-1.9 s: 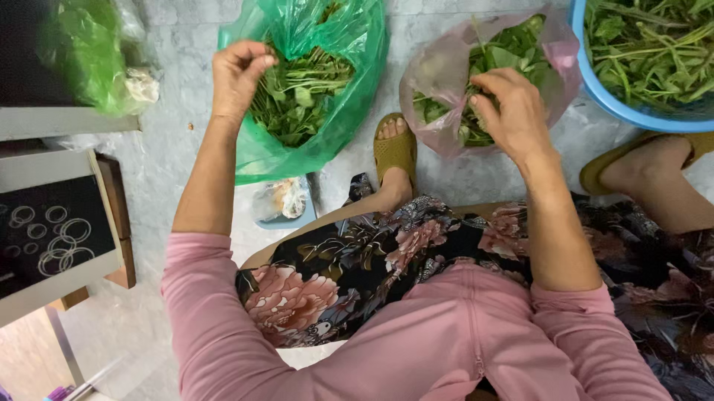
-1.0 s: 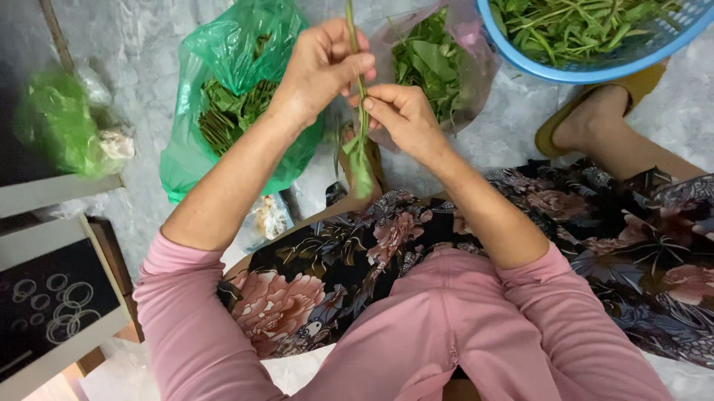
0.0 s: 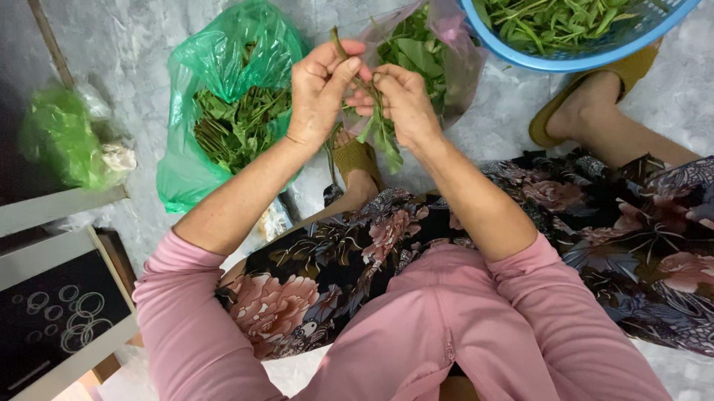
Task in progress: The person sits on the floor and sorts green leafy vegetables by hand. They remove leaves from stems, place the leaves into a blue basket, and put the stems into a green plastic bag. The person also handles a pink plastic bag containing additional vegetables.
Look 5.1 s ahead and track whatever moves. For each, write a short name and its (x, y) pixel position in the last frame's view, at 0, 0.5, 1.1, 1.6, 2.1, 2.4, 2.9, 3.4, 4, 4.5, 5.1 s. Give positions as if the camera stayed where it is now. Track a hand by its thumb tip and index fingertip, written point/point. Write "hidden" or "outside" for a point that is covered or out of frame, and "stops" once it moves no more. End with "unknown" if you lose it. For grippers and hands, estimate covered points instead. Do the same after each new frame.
leafy green stem: (373, 100) (361, 106) (355, 104) (373, 107) (346, 125) (316, 151) (323, 138) (313, 112) (350, 57) (375, 71) (292, 85)
bunch of plucked green leaves: hidden (394, 163) (398, 131) (415, 152) (466, 101) (409, 125) (400, 101) hidden hidden hidden hidden
left hand: (356, 61)/(362, 48) (343, 54)/(346, 55) (359, 66)/(355, 73) (364, 69)/(360, 80) (372, 96)/(378, 101) (361, 88)/(364, 93) (329, 180)/(327, 181) (320, 163)/(318, 157) (353, 122)/(349, 111) (360, 135)/(353, 126) (341, 98)/(335, 91)
right hand: (378, 74)/(366, 80) (366, 99)/(359, 98) (398, 66)/(391, 72) (383, 85)/(379, 85) (375, 92)/(373, 79) (394, 51)/(388, 50) (403, 83)/(411, 44) (365, 90)/(362, 88) (388, 88)/(386, 88) (391, 80)/(387, 63) (356, 108)/(355, 99)

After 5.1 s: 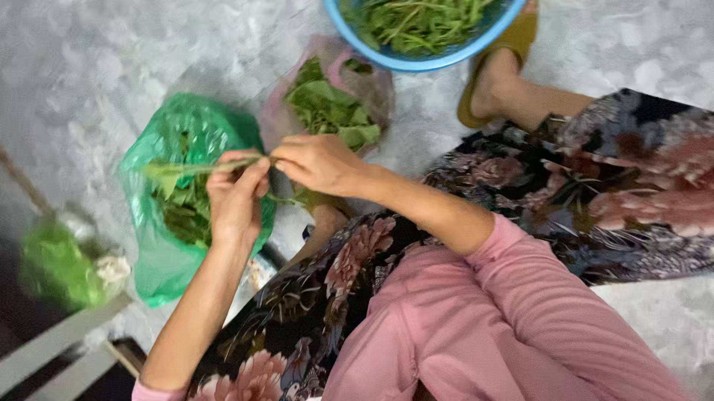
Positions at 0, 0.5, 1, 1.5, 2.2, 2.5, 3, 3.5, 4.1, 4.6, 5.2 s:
green plastic bag of vegetables: (187, 198) (187, 198) (187, 198) (187, 198) (187, 198) (187, 198) (187, 198) (187, 198) (230, 239) (188, 264) (253, 222)
pink plastic bag of leaves: (330, 102) (330, 102) (330, 102) (330, 102) (330, 102) (312, 130) (268, 173) (256, 233) (150, 379) stops
leafy green stem: (212, 168) (239, 163) (265, 162) (230, 145) (344, 39) hidden hidden hidden hidden hidden hidden
left hand: (264, 161)/(257, 156) (274, 151)/(275, 152) (296, 144)/(294, 143) (256, 131)/(268, 135) (330, 54)/(327, 20) (273, 161)/(251, 140) (290, 197)/(291, 190) (232, 257)/(215, 250) (223, 350)/(218, 344) (184, 381)/(186, 373) (196, 243)/(169, 244)
right hand: (279, 167)/(276, 158) (292, 134)/(287, 139) (295, 122)/(292, 135) (291, 136)/(284, 141) (325, 144)/(305, 129) (317, 129)/(310, 122) (339, 117)/(341, 113) (357, 146)/(353, 134) (247, 184)/(231, 184) (194, 201)/(180, 200) (291, 231)/(279, 234)

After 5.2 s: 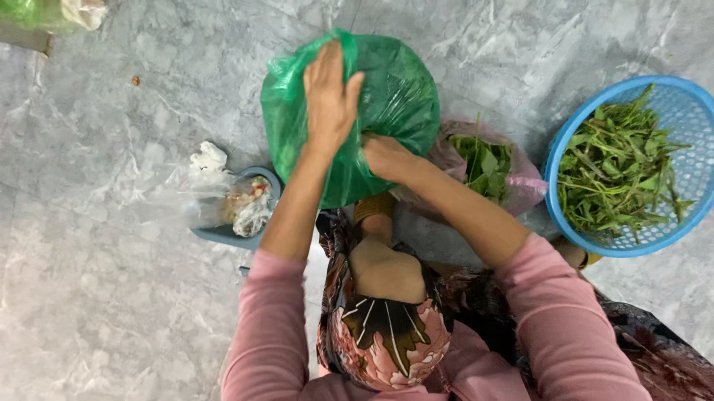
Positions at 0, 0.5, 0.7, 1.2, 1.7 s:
green plastic bag of vegetables: (355, 114) (382, 97) (383, 93) (329, 83) (332, 78)
left hand: (358, 78)/(334, 47) (405, 103)/(391, 69) (398, 163)/(395, 114) (273, 71)/(278, 84) (273, 60)/(271, 57)
right hand: (377, 156)/(359, 146) (417, 169)/(402, 148) (418, 149)/(407, 143) (485, 59)/(486, 39) (581, 167)/(588, 159)

